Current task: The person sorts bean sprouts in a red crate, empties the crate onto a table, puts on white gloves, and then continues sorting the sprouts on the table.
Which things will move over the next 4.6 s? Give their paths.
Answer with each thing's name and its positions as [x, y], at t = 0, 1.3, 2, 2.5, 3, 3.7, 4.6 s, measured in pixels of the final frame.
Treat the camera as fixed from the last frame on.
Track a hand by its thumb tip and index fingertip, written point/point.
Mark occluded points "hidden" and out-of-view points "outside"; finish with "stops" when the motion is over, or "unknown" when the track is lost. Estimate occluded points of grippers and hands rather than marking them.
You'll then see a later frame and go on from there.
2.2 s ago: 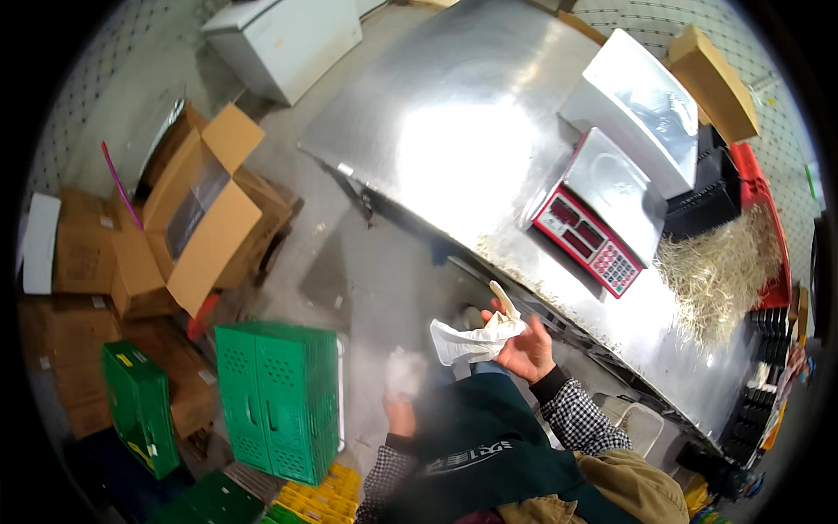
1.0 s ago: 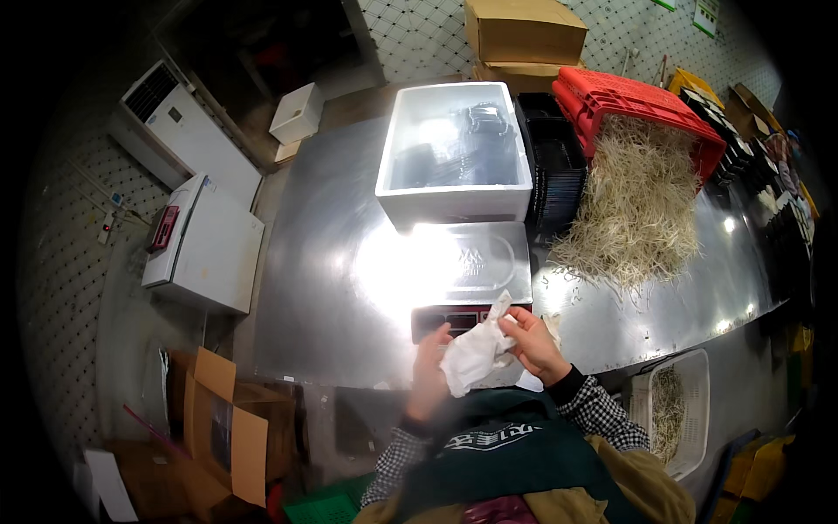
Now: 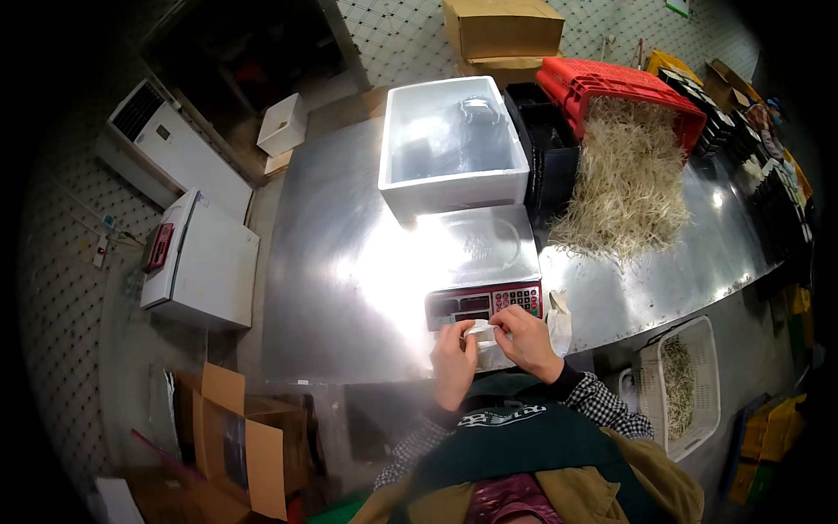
white latex glove: [482, 335] [474, 327] [467, 308] [466, 302] [456, 310] [448, 315] [449, 304]
left hand: [472, 334]/[471, 323] [470, 343]/[471, 332] [468, 320]/[470, 304] [472, 302]/[474, 282] [464, 299]/[467, 274] [410, 288]/[467, 267] [427, 295]/[453, 271]
right hand: [496, 328]/[494, 323] [471, 346]/[473, 340] [471, 342]/[472, 335] [468, 350]/[470, 340] [461, 361]/[462, 352] [496, 310]/[491, 312] [474, 324]/[468, 325]

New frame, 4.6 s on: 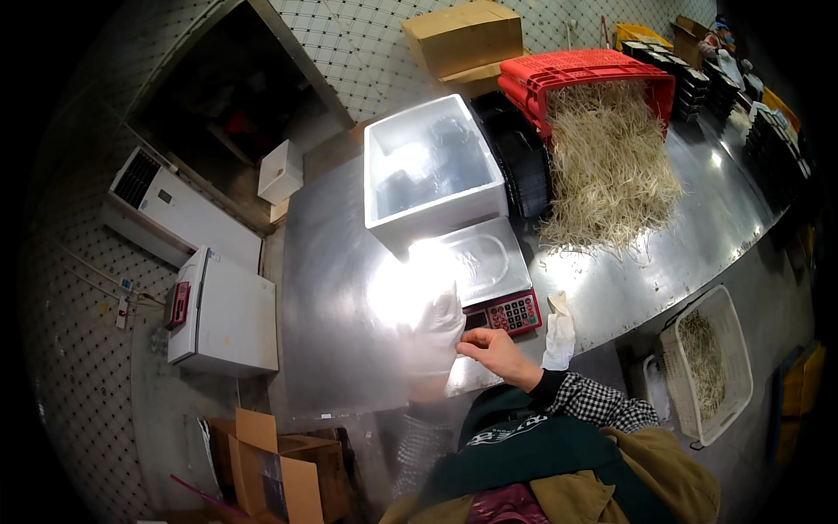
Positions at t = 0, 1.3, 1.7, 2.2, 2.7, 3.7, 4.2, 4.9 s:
white latex glove: [435, 327] [408, 375] [414, 382] [469, 351] [478, 256] [469, 393] [475, 370] [470, 387]
left hand: [410, 323]/[434, 297] [407, 362]/[404, 352] [409, 370]/[409, 357] [457, 368]/[467, 357] [426, 387]/[430, 382] [384, 383]/[385, 356] [459, 375]/[466, 368] [460, 383]/[470, 377]
right hand: [462, 343]/[458, 344] [425, 401]/[427, 394] [422, 403]/[432, 395] [447, 317]/[456, 321] [463, 233]/[478, 237] [450, 373]/[461, 376] [476, 347]/[474, 332] [478, 368]/[470, 365]

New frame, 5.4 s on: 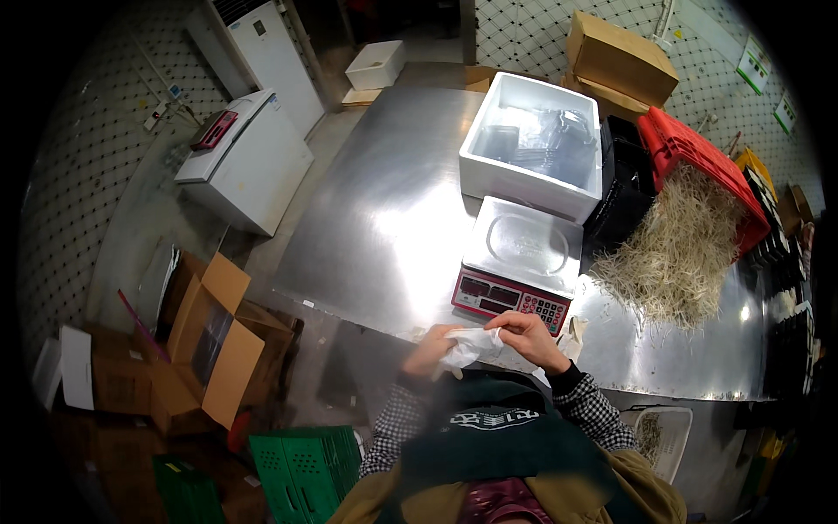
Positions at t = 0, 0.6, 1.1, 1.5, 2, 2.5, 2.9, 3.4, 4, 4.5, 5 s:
white latex glove: [470, 347] [470, 322] [455, 306] [446, 299] [458, 281] [494, 276] hidden hidden hidden hidden hidden
white latex glove: [570, 346] [570, 346] [570, 346] [570, 346] [570, 346] [570, 346] [570, 346] [554, 357] [546, 354] [536, 330] [544, 352]
left hand: [466, 341]/[476, 338] [475, 336]/[472, 330] [444, 322]/[453, 305] [450, 302]/[455, 290] [479, 252]/[488, 246] [498, 258]/[490, 235] [480, 258]/[494, 253] [521, 332]/[532, 345] [544, 332]/[562, 337] [525, 316]/[543, 314] [525, 328]/[521, 317]
right hand: [497, 337]/[487, 331] [471, 319]/[470, 314] [445, 340]/[443, 331] [447, 328]/[443, 320] [441, 327]/[439, 323] [461, 307]/[459, 303] [486, 340]/[488, 330] [558, 357]/[563, 359] [553, 359]/[548, 354] [544, 371]/[549, 352] [565, 358]/[565, 353]

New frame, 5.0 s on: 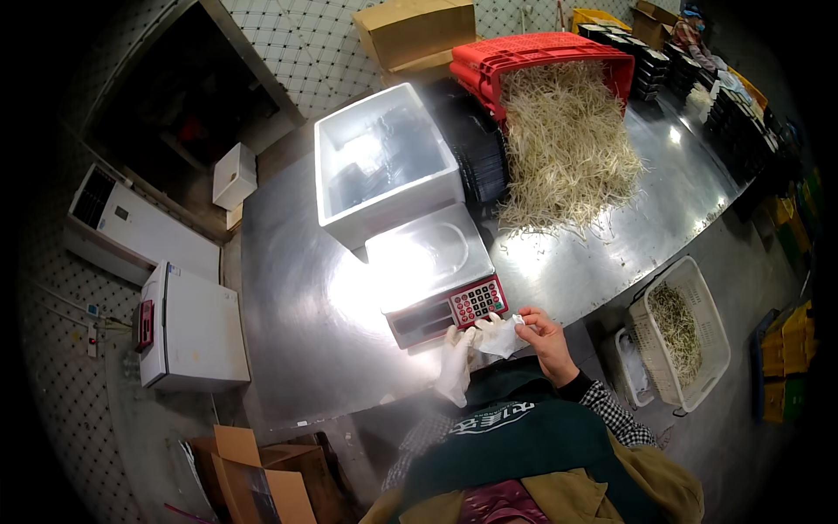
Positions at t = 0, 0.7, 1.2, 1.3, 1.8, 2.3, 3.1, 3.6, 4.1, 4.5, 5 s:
white latex glove: [498, 337] [496, 335] [501, 332] [495, 331] [488, 333] [489, 334] [490, 346] [488, 341] [510, 321] [503, 307] [501, 304]
left hand: [470, 327]/[463, 318] [492, 333]/[487, 308] [488, 334]/[489, 320] [481, 332]/[485, 320] [487, 335]/[486, 320] [489, 331]/[477, 310] [467, 335]/[469, 327] [496, 338]/[496, 332] [522, 339]/[520, 333] [529, 328]/[526, 325] [546, 330]/[543, 327]
right hand: [517, 330]/[514, 326] [511, 331]/[510, 323] [514, 334]/[514, 327] [512, 338]/[511, 332] [502, 338]/[500, 335] [498, 347]/[496, 340] [533, 312]/[530, 303] [500, 356]/[494, 349] [517, 319]/[506, 312] [509, 308]/[493, 301] [494, 274]/[466, 286]

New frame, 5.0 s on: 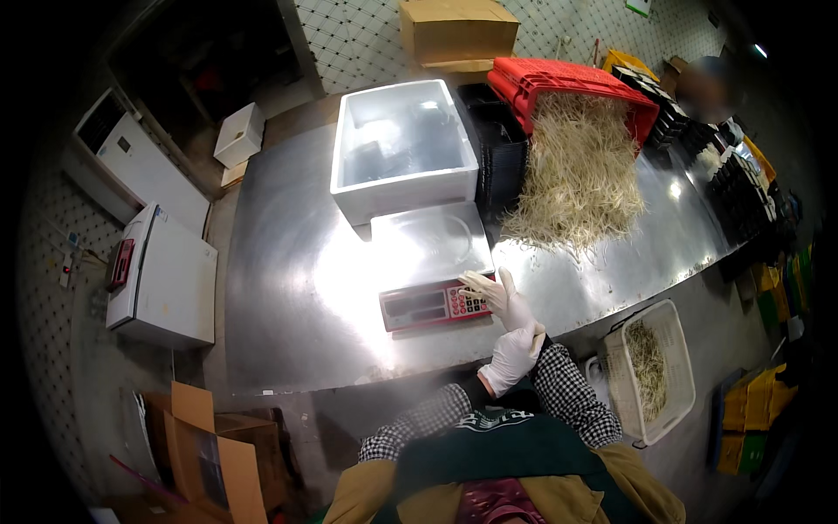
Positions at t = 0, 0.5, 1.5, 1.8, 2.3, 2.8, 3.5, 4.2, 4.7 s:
left hand: [543, 334]/[541, 330] [520, 316]/[518, 312] [475, 306]/[478, 312] [482, 311]/[484, 319] [533, 330]/[522, 315] [547, 316]/[543, 315] [570, 307]/[571, 298] [592, 344]/[582, 345] [490, 364]/[482, 371]
right hand: [501, 272]/[471, 279] [500, 279]/[483, 258] [511, 293]/[488, 280] [548, 272]/[503, 266] [551, 267]/[517, 251] [563, 241]/[536, 250] [610, 251]/[562, 247] [546, 289]/[540, 287] [491, 311]/[490, 309]

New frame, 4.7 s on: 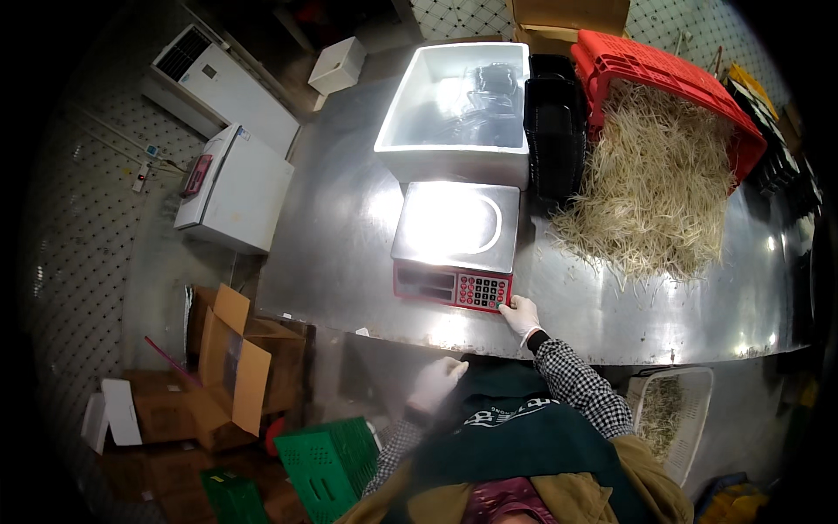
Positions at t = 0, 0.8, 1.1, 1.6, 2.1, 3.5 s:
left hand: [466, 364]/[460, 366] [387, 220]/[409, 237] [381, 227]/[398, 248] [400, 174]/[397, 163] [388, 181]/[384, 164] [565, 207]/[570, 204]
right hand: [502, 307]/[504, 304] [526, 225]/[516, 235] [512, 243]/[511, 248] [511, 175]/[515, 150] [498, 176]/[498, 154] [622, 258]/[604, 264]

